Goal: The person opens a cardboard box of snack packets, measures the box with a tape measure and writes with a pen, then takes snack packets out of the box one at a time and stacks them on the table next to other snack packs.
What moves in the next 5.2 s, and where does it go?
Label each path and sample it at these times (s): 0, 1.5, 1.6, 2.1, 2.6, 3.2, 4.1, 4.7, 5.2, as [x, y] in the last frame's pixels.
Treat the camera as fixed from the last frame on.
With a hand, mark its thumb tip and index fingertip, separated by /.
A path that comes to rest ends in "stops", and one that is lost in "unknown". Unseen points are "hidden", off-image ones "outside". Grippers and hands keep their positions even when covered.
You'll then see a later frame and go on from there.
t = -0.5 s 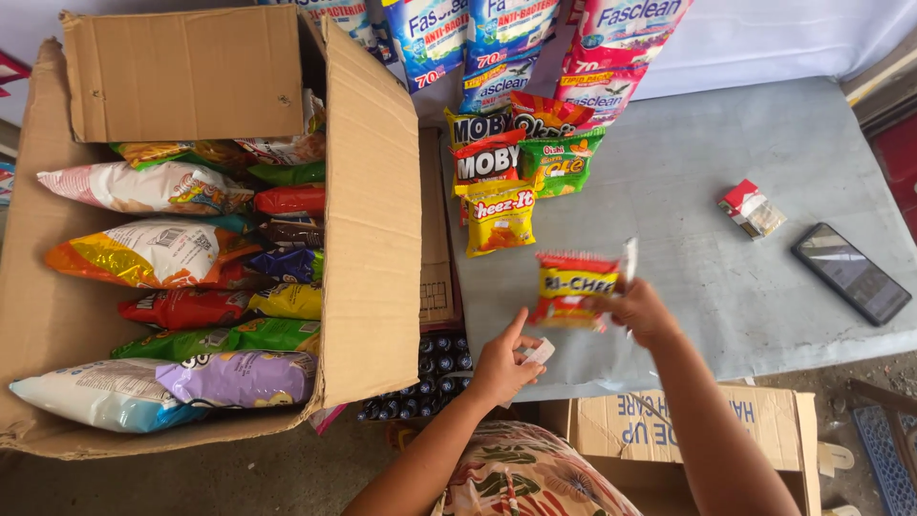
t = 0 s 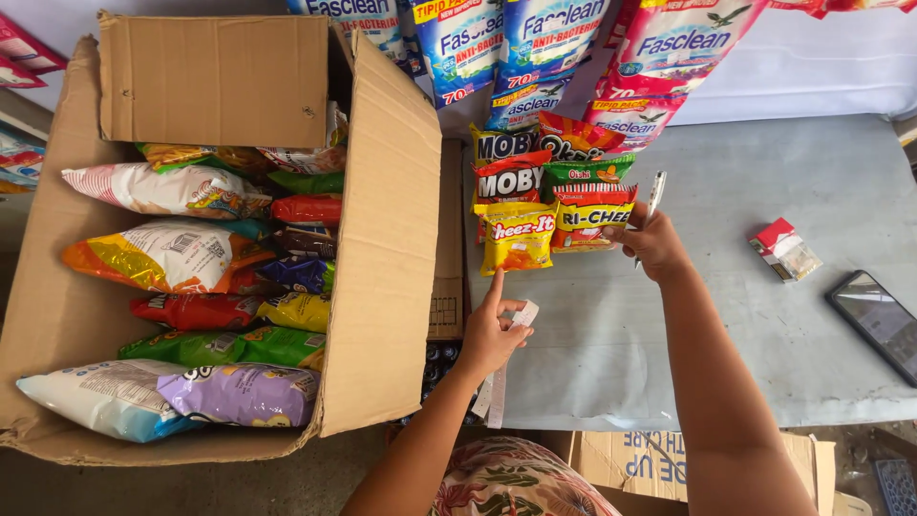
orange Cheese Clubs snack packet: [160, 257] [168, 218] [187, 199] [564, 251] [552, 325] [552, 325] [553, 327] [515, 269] [517, 265]
white pen: [652, 205] hidden hidden [636, 197] [625, 302] [550, 367] [592, 313] [583, 253] [587, 254]
white paper label strip: [523, 315] [472, 391] [471, 390] [477, 385] [490, 319] [499, 359] [529, 388] [505, 336] [510, 329]
left hand: [527, 327]/[496, 268] [465, 440]/[471, 421] [465, 433]/[470, 414] [484, 399]/[486, 374] [503, 352]/[492, 310] [515, 402]/[517, 361] [521, 402]/[528, 339] [513, 349]/[491, 287] [516, 336]/[499, 274]
right hand: [603, 231]/[609, 214] [217, 241]/[202, 169] [247, 227]/[239, 153] [595, 265]/[582, 232] [578, 321]/[596, 309] [541, 374]/[544, 367] [574, 326]/[594, 313] [538, 284]/[544, 271] [541, 284]/[553, 261]

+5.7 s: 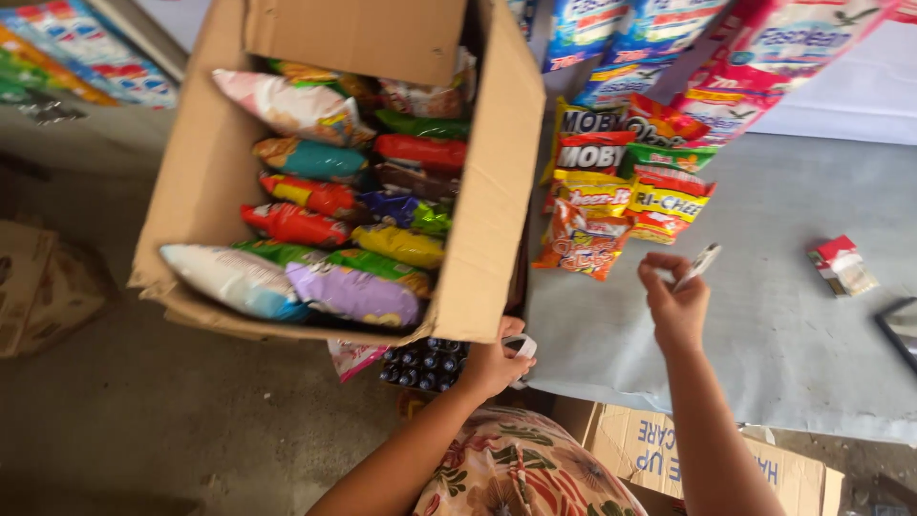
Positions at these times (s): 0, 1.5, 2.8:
purple snack packet: [352, 294] [400, 251] [357, 264]
white and pink striped snack packet: [294, 107] [294, 107] [594, 321]
white pen: [696, 267] [339, 177] [659, 353]
white paper label strip: [521, 347] [484, 387] [541, 318]
left hand: [527, 359]/[520, 324] [482, 396]/[485, 379] [542, 335]/[541, 304]
right hand: [641, 267]/[645, 259] [370, 241]/[369, 191] [635, 362]/[646, 358]

